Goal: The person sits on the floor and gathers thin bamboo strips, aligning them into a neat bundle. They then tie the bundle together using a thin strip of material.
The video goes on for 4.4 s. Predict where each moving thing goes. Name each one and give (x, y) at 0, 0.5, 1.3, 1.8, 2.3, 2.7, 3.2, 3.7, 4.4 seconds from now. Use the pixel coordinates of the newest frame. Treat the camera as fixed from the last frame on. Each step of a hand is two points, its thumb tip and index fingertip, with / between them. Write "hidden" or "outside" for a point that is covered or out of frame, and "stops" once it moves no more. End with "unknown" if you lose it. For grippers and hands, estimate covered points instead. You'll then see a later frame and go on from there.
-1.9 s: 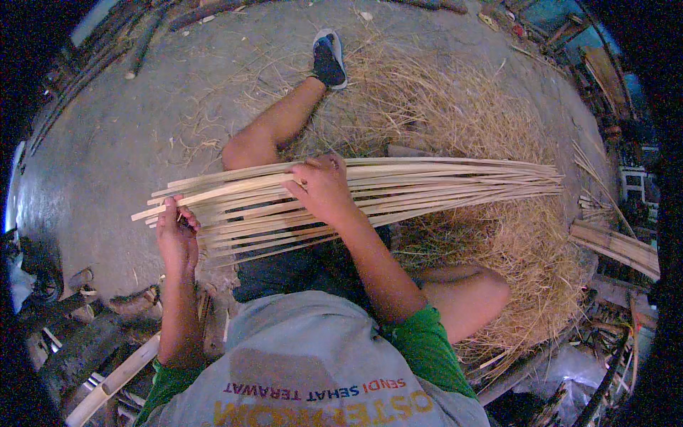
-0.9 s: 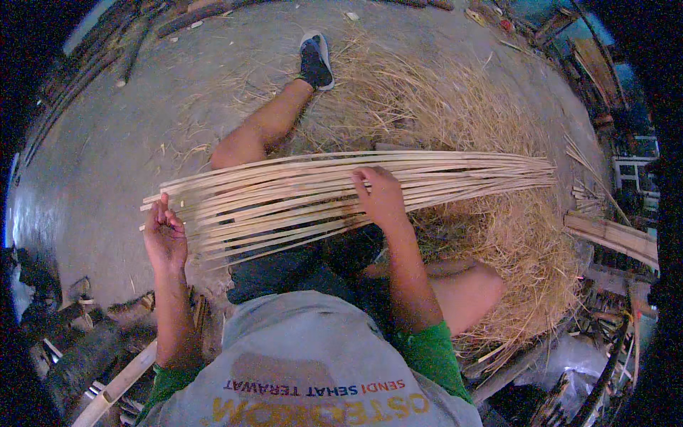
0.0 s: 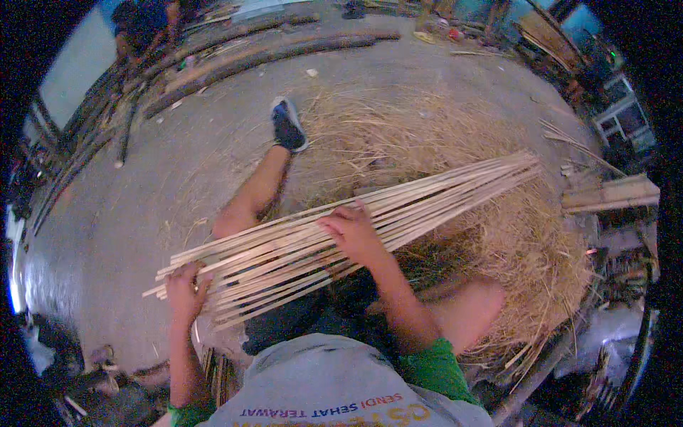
bundle of thin bamboo strips: (341, 230) (356, 225) (329, 236) (330, 233) (338, 228) (333, 231) (348, 226) (326, 234) (335, 228)
left hand: (206, 277)/(199, 269) (193, 278)/(187, 273) (258, 272)/(253, 264) (269, 270)/(265, 267) (239, 274)/(236, 273) (242, 289)/(234, 277) (240, 284)/(233, 280) (212, 260)/(208, 251) (277, 266)/(272, 262)
right hand: (326, 233)/(320, 224) (307, 234)/(301, 227) (315, 251)/(317, 244) (331, 275)/(333, 269) (327, 275)/(327, 269) (316, 266)/(316, 258) (286, 260)/(285, 255) (322, 227)/(324, 217) (333, 244)/(338, 234)

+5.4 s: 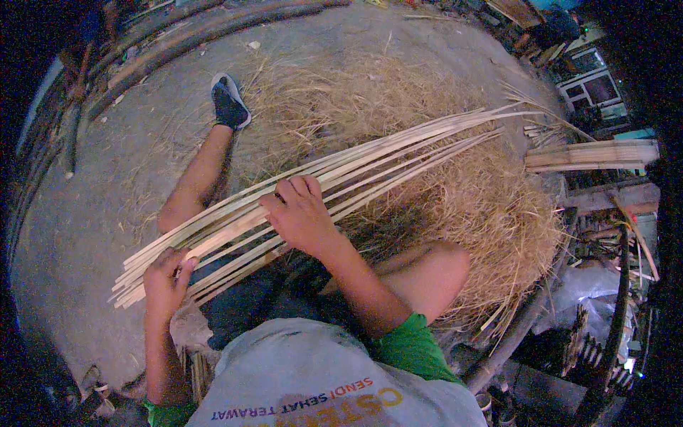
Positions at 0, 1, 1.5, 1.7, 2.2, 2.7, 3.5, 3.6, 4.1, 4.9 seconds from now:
bundle of thin bamboo strips: (309, 192) (273, 207) (263, 212) (258, 213) (247, 217) (249, 216) (279, 201) (281, 196) (290, 197) (291, 188)
left hand: (194, 261)/(185, 252) (190, 259)/(185, 251) (174, 279)/(169, 275) (160, 272)/(156, 269) (156, 269)/(150, 259) (204, 291)/(194, 284) (212, 292)/(196, 282) (212, 292)/(195, 285) (185, 270)/(171, 257) (178, 264)/(156, 245)
right hand: (271, 216)/(266, 201) (284, 243)/(286, 235) (260, 220)/(264, 211) (251, 219)/(256, 211) (234, 274)/(235, 262) (245, 221)/(251, 225) (265, 260)/(257, 228) (268, 257)/(259, 226) (268, 249)/(262, 223) (268, 248)/(261, 221)

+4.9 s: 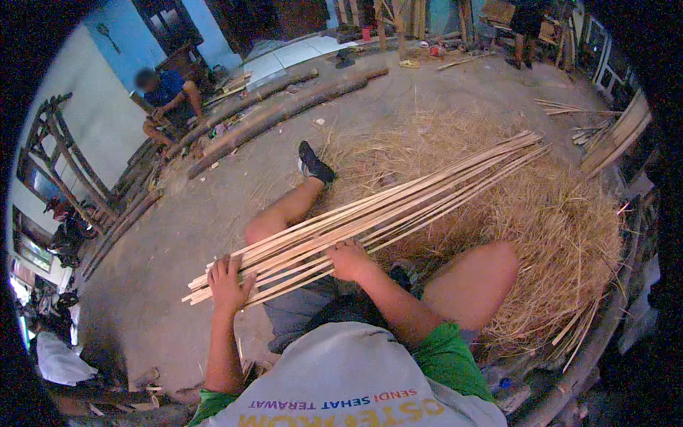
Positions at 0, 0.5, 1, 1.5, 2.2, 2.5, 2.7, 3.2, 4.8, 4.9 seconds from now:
bundle of thin bamboo strips: (352, 221) (351, 223) (348, 228) (341, 233) (342, 235) (339, 234) (337, 232) (361, 221) (351, 223) (354, 224)
left hand: (253, 276)/(238, 257) (256, 275)/(244, 258) (257, 276)/(245, 258) (263, 275)/(254, 260) (292, 289)/(290, 286) (269, 273)/(263, 271) (273, 282)/(260, 276) (274, 293)/(262, 302) (276, 261)/(265, 242) (307, 254)/(297, 225)
right hand: (334, 274)/(329, 251) (331, 278)/(329, 253) (335, 279)/(331, 257) (333, 280)/(331, 254) (338, 281)/(335, 257) (337, 277)/(336, 257) (332, 272)/(332, 253) (434, 202)/(445, 205) (405, 212)/(398, 225) (406, 213)/(398, 227)

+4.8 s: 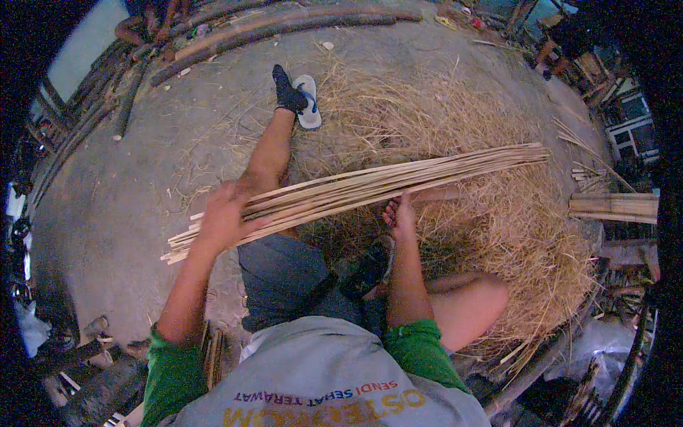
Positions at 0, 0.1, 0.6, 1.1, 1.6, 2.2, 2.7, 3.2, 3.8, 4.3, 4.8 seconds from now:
bundle of thin bamboo strips: (352, 190) (353, 190) (410, 195) (456, 170) (463, 174) (420, 184) (334, 212) (320, 198) (284, 138) (258, 133) (258, 123)
left hand: (261, 223)/(248, 195) (296, 216)/(290, 179) (290, 249)/(290, 222) (247, 264)/(238, 233) (242, 255)/(239, 224) (235, 256)/(226, 229) (221, 253)/(213, 232) (257, 222)/(245, 208) (274, 195)/(259, 186) (262, 205)/(251, 198) (265, 208)/(258, 202)
right hand: (407, 188)/(395, 198) (407, 191)/(394, 200) (459, 204)/(437, 188) (444, 166)/(436, 160) (452, 168)/(445, 165) (428, 177)/(424, 183) (458, 185)/(451, 174) (566, 138)/(563, 127) unknown

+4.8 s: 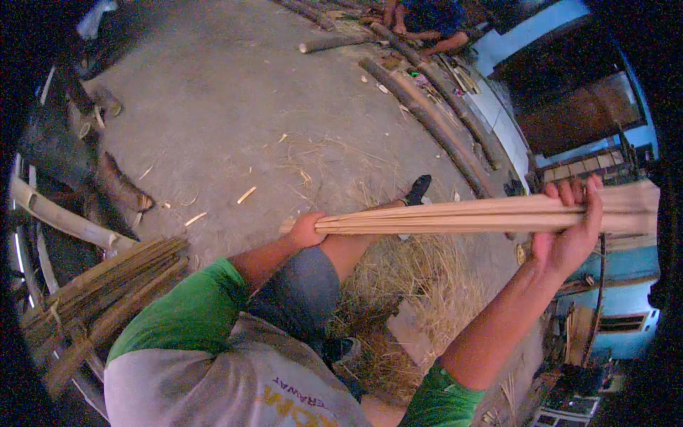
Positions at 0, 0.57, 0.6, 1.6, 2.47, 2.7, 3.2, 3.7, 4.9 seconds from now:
bundle of thin bamboo strips: (438, 219) (477, 204) (480, 206) (392, 308) (360, 271) (356, 266) (344, 267) (348, 269) (400, 302)
left hand: (326, 232)/(327, 223) (322, 229)/(323, 220) (322, 230)/(324, 219) (236, 189)/(258, 176) (256, 184)/(273, 176) (267, 192)/(282, 183) (212, 152)/(219, 141) (235, 159)/(247, 130) (242, 173)/(255, 162)
right hand: (593, 187)/(589, 173) (582, 172)/(582, 169) (586, 178)/(586, 176) (420, 322)/(417, 318) (352, 285)/(370, 267) (363, 289)/(378, 275) (356, 293)/(370, 277) (357, 293)/(373, 275) (360, 281)/(375, 265)

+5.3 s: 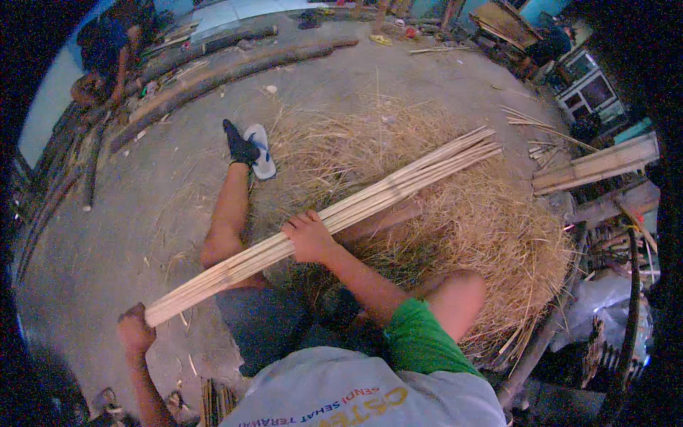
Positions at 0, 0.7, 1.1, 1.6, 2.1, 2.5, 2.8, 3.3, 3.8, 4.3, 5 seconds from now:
bundle of thin bamboo strips: (331, 220) (282, 237) (279, 242) (280, 242) (288, 246) (299, 250) (294, 252) (282, 239) (343, 209) (367, 204) (344, 233)
left hand: (147, 324)/(143, 313) (141, 319)/(136, 305) (139, 319)/(134, 304) (148, 319)/(143, 306) (154, 325)/(152, 313) (169, 339)/(162, 320) (189, 333)/(179, 309) (147, 326)/(142, 305) (133, 332)/(128, 311) (150, 327)/(145, 310) (144, 325)/(139, 307)
right hand: (297, 248)/(287, 227) (300, 246)/(294, 211) (273, 241)/(274, 208) (274, 240)/(276, 206) (270, 258)/(266, 227) (280, 280)/(276, 246) (292, 272)/(278, 235) (314, 234)/(300, 210) (320, 238)/(312, 218) (326, 237)/(318, 215) (312, 256)/(306, 239)

